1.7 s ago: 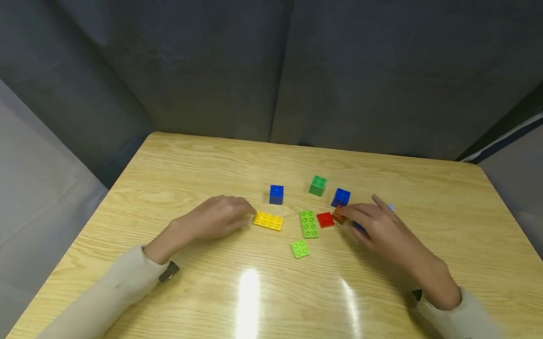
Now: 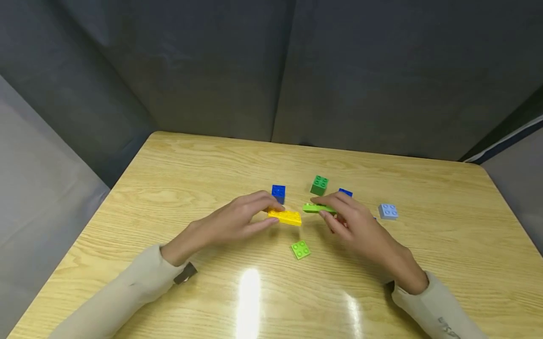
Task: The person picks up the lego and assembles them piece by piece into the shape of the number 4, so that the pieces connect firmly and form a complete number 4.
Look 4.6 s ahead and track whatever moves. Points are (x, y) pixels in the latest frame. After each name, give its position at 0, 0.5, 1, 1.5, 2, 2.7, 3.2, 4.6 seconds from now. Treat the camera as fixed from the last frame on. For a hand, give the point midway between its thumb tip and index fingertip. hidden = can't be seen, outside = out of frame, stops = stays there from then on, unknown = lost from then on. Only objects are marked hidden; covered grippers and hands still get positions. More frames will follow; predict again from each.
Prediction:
long yellow lego plate: (285, 218) (296, 206) (300, 211) (304, 217) (308, 220) (309, 220) (308, 218) (285, 224)
long lime green lego plate: (318, 208) (320, 202) (323, 202) (323, 211) (326, 216) (327, 216) (326, 214) (306, 226)
left hand: (287, 217) (297, 206) (299, 211) (301, 215) (305, 217) (305, 218) (304, 216) (300, 223)
right hand: (323, 209) (328, 205) (325, 203) (317, 213) (320, 214) (322, 215) (320, 213) (316, 229)

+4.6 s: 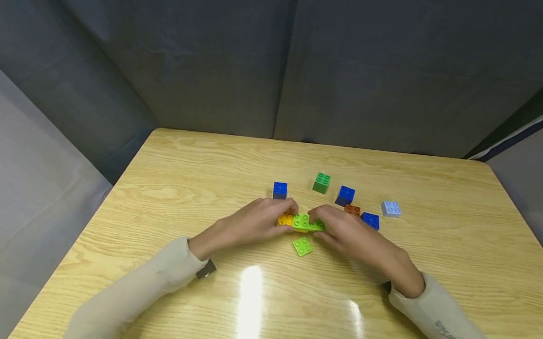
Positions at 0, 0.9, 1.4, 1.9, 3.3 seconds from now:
long lime green lego plate: (308, 223) (298, 230) stops
left hand: (302, 221) (292, 229) (287, 209) (289, 196) (285, 199)
right hand: (318, 227) (313, 236) (311, 247) (311, 244) (354, 219)

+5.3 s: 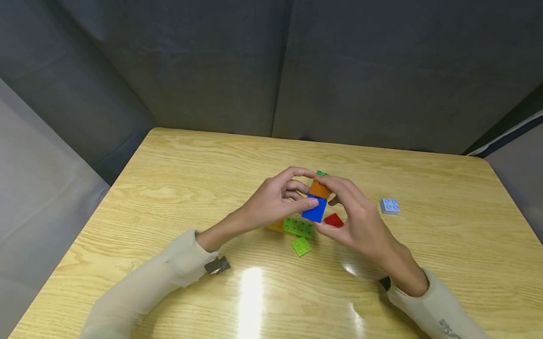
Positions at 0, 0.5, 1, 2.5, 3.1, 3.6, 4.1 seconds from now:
small lime green lego plate: (301, 247) (301, 247) (301, 247) (313, 224) (313, 213) stops
dark blue lego brick: (315, 209) (316, 212) (323, 204) (327, 196) (330, 201) stops
orange-brown lego brick: (320, 190) (320, 193) (331, 186) (336, 179) (347, 192) (346, 202) (349, 205)
left hand: (321, 190) (323, 192) (317, 210) (315, 224) (320, 206) (320, 198) (323, 196)
right hand: (322, 201) (324, 203) (332, 196) (335, 192) (332, 199) (329, 204) (328, 207)

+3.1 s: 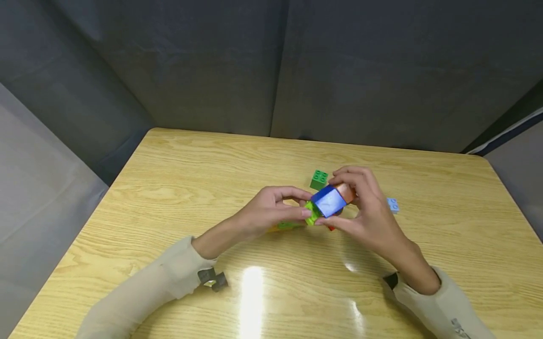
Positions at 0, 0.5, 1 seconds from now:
orange-brown lego brick: (345, 192) (344, 202) (347, 205)
left hand: (318, 206) (319, 198) (321, 196)

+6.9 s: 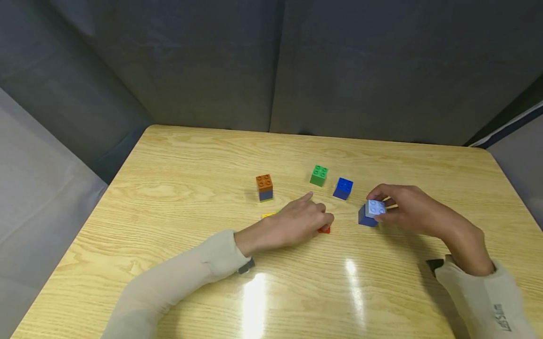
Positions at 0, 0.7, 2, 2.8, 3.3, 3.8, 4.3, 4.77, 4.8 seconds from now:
light blue lego brick: (375, 208) (375, 208) (372, 199) (370, 183) (362, 185) (356, 186) (354, 185) (354, 180) (354, 179)
dark blue lego brick: (367, 218) (367, 218) (362, 212) (353, 194) (342, 199) (337, 197) stops
small red lego plate: (325, 229) (326, 236) (321, 196) (308, 192) (319, 208) (312, 205) stops
left hand: (327, 226) (328, 235) (327, 200) (322, 187) (344, 205) (341, 205) stops
right hand: (377, 209) (378, 209) (370, 200) (365, 185) (357, 186) (357, 188) (357, 185) stops

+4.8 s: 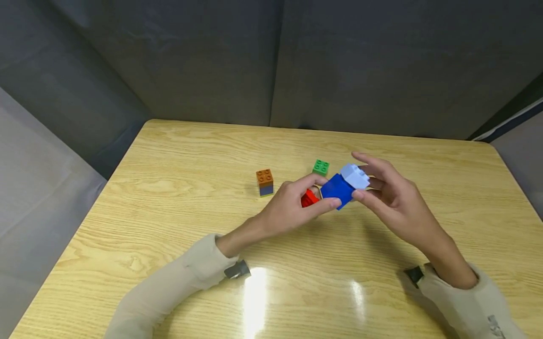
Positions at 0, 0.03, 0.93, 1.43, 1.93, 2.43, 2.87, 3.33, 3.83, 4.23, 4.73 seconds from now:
light blue lego brick: (355, 176) (355, 176) (348, 183) (372, 172) (381, 186) stops
dark blue lego brick: (338, 190) (338, 190) (341, 200) (365, 186) (377, 197) (371, 200) (371, 200) (371, 200) hidden hidden hidden
small red lego plate: (309, 199) (309, 199) (313, 205) (316, 199) (310, 177) (307, 171) (307, 167) (302, 163) stops
dark blue lego brick: (343, 183) (343, 183) (343, 183) (343, 183) (343, 183) (343, 183) (343, 181) (337, 160) (323, 160) stops
left hand: (340, 198) (341, 198) (345, 205) (333, 185) (327, 177) (324, 173) (322, 169) (318, 164) stops
right hand: (357, 178) (357, 178) (345, 187) (367, 181) (379, 195) (368, 187) (349, 182) (344, 158) (329, 160) stops

